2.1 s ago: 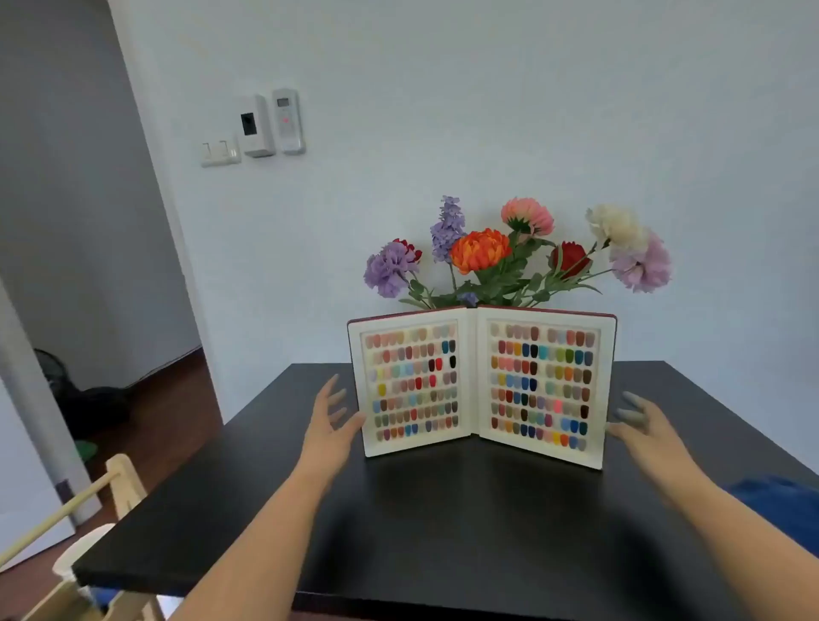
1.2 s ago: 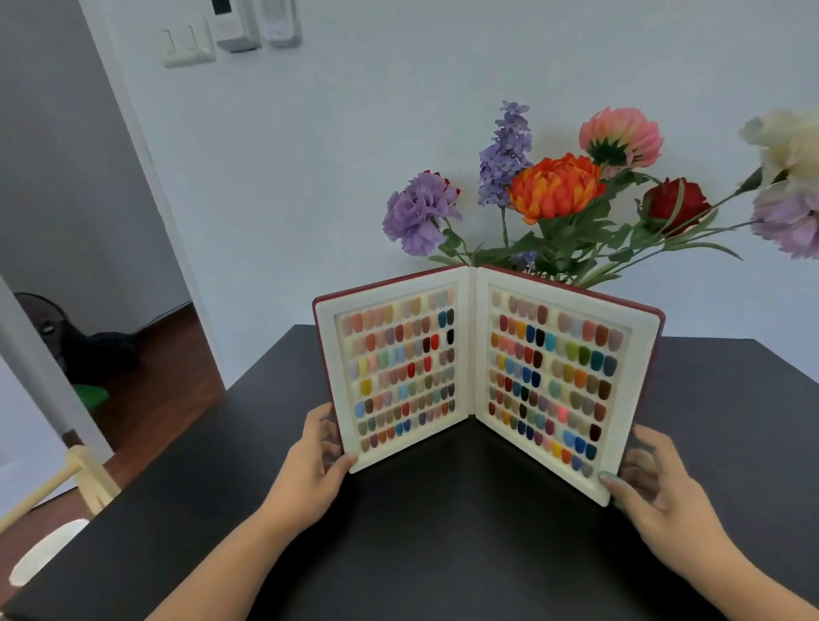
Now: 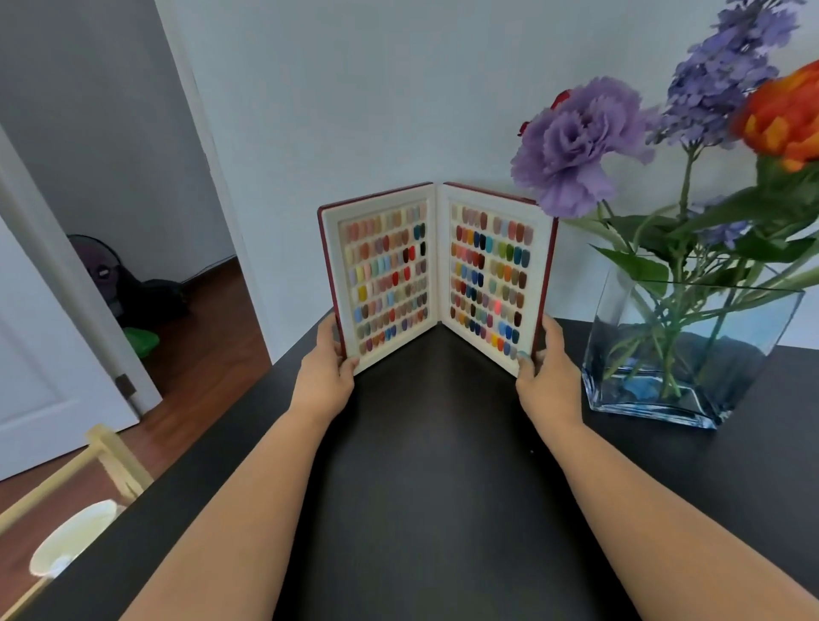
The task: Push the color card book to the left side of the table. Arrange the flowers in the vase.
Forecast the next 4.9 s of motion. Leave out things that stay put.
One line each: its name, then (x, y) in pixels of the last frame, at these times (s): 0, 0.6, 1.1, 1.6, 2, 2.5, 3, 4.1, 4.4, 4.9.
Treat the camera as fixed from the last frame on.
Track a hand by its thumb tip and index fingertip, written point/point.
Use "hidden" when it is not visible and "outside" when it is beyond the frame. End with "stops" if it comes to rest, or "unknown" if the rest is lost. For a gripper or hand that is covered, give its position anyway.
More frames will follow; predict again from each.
nail color card book: (439, 266) (437, 252) (439, 249) (445, 246) stops
bunch of colorful flowers: (723, 198) (723, 198) (723, 198) (723, 198) (723, 198) (723, 198) (731, 192) (719, 202) (740, 193) (753, 180)
left hand: (353, 359)/(335, 312) (360, 334)/(347, 291) (356, 328)/(345, 288) (392, 350)/(351, 315) (577, 317)/(567, 273) (647, 270)/(633, 248) (642, 177)/(628, 210) (660, 221)/(635, 149) (762, 259)/(735, 212) (798, 209)/(739, 170)
right hand: (521, 358)/(543, 315) (512, 334)/(525, 302) (514, 328)/(529, 296) (489, 364)/(521, 319) (709, 350)/(690, 335) outside outside outside outside outside

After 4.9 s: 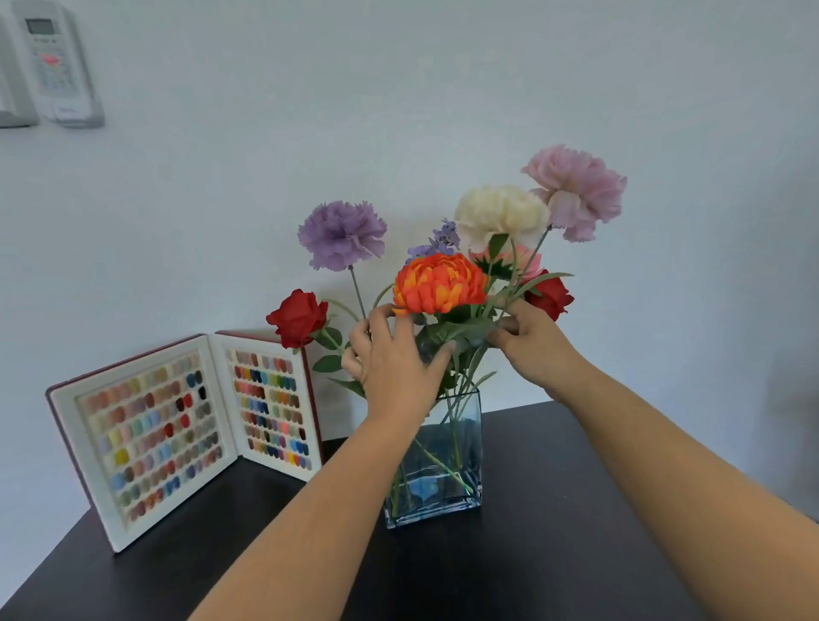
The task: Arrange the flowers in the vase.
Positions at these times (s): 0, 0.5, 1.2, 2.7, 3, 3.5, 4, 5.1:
bunch of colorful flowers: (450, 305) (449, 291) (428, 275) (435, 308) (438, 309) (440, 301) (452, 297) (453, 304)
left hand: (450, 343)/(414, 320) (432, 320)/(413, 302) (409, 276)/(390, 273) (352, 329)/(335, 308) (339, 347)/(333, 354) (369, 349)/(356, 347) (340, 309)/(361, 288) (423, 341)/(422, 345)
right hand: (489, 330)/(478, 312) (482, 298)/(495, 288) (484, 253)/(477, 241) (463, 346)/(486, 304) (464, 346)/(488, 301) (473, 329)/(472, 328) (480, 332)/(476, 331) (482, 348)/(479, 360)

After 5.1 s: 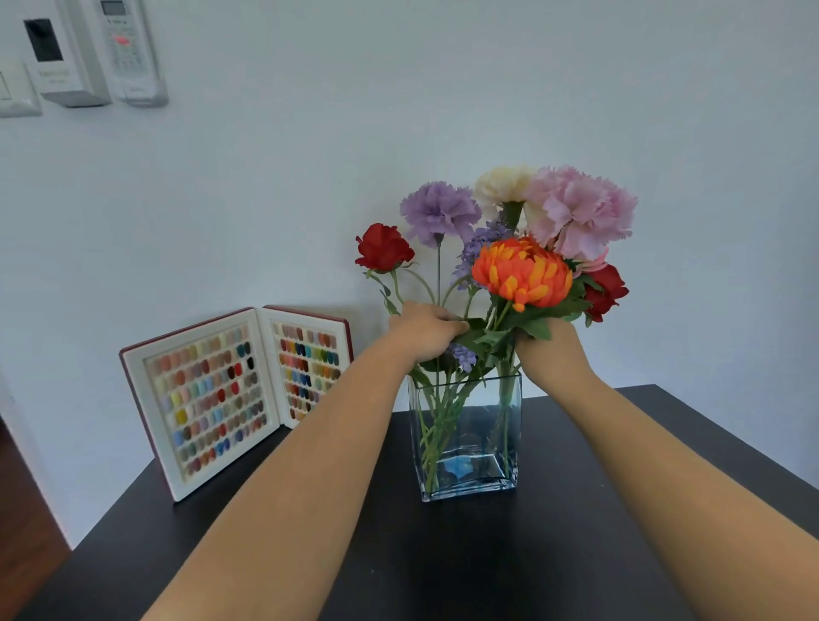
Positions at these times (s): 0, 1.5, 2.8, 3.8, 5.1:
bunch of colorful flowers: (493, 288) (477, 276) (481, 298) (480, 277) (479, 284)
left hand: (466, 322)/(464, 327) (428, 286)/(433, 282) (407, 343)/(390, 347) (425, 334)/(426, 319) (461, 358)/(407, 307)
right hand: (527, 331)/(524, 343) (493, 304)/(519, 293) (497, 333)/(537, 293) (495, 326)/(499, 288) (549, 362)/(541, 343)

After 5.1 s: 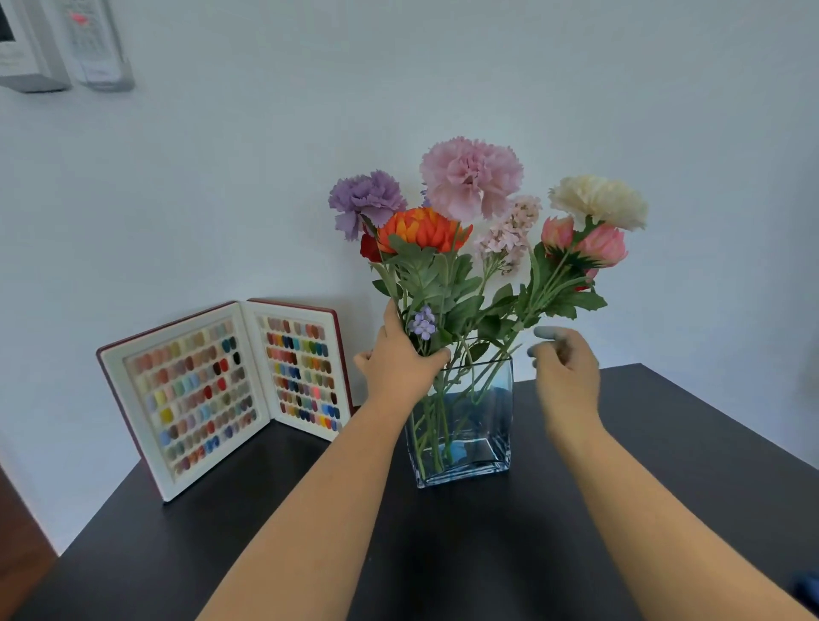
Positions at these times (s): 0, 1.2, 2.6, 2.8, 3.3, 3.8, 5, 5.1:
bunch of colorful flowers: (467, 269) (440, 247) (453, 249) (456, 244) (454, 228) (446, 234) (448, 253) (449, 251)
left hand: (452, 345)/(396, 295) (442, 337)/(398, 294) (459, 337)/(412, 288) (452, 342)/(411, 288) (429, 327)/(400, 272) (431, 332)/(388, 279) (425, 308)/(391, 271) (427, 309)/(390, 267)
right hand: (539, 345)/(531, 326) (459, 301)/(467, 293) (474, 322)/(489, 279) (475, 320)/(490, 282) (482, 299)/(497, 271) (489, 307)/(494, 286) (466, 314)/(481, 309) (466, 313)/(486, 314)

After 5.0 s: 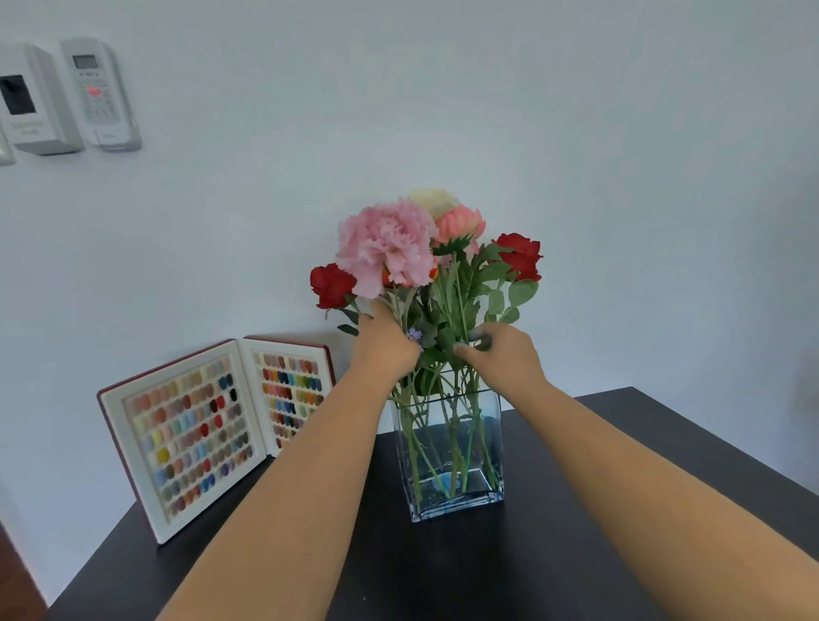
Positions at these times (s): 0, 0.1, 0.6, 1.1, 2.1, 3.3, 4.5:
left hand: (413, 341)/(380, 306) (415, 342)/(379, 302) (428, 333)/(377, 283) (426, 332)/(378, 291) (395, 337)/(390, 330) (403, 342)/(385, 324) (437, 370)/(420, 355)
right hand: (453, 345)/(467, 340) (452, 344)/(472, 345) (479, 324)/(489, 329) (487, 340)/(484, 316) (424, 331)/(434, 295) (437, 323)/(443, 316) (459, 322)/(502, 326)

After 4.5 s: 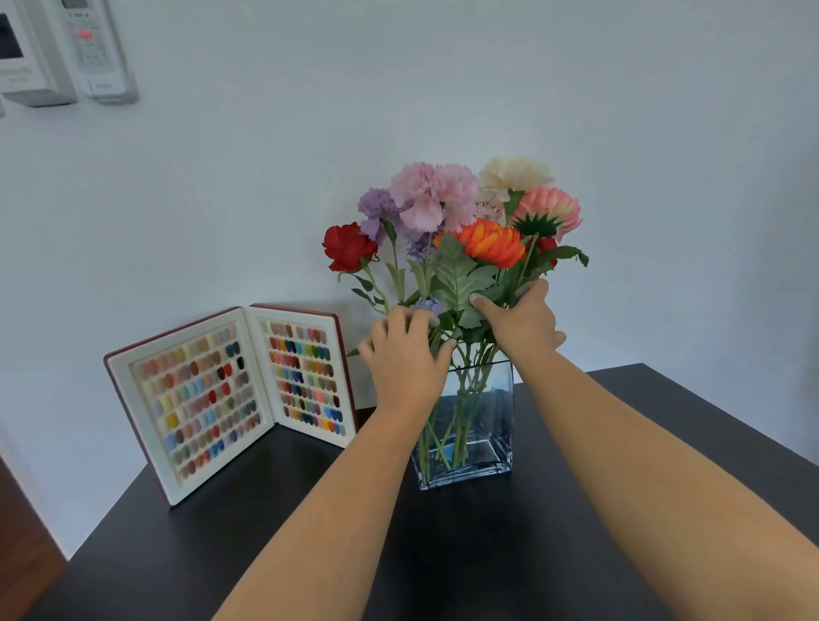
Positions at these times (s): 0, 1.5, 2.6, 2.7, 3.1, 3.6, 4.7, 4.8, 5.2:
bunch of colorful flowers: (456, 262) (467, 275) (463, 266) (461, 258) (462, 266) (467, 265) (470, 267) (471, 267) (474, 273)
left hand: (449, 341)/(432, 325) (450, 342)/(439, 331) (428, 329)/(422, 327) (430, 323)/(425, 316) (434, 324)/(433, 320) (448, 331)/(431, 326) (399, 332)/(389, 316) (400, 332)/(391, 311) (469, 403)/(472, 373)
right hand: (474, 292)/(517, 297) (474, 299)/(481, 295) (464, 285)/(470, 293) (464, 272)/(470, 278) (461, 284)/(462, 284) (466, 303)/(473, 285) (511, 341)/(501, 341) (515, 338)/(507, 330) (560, 383)/(546, 363)

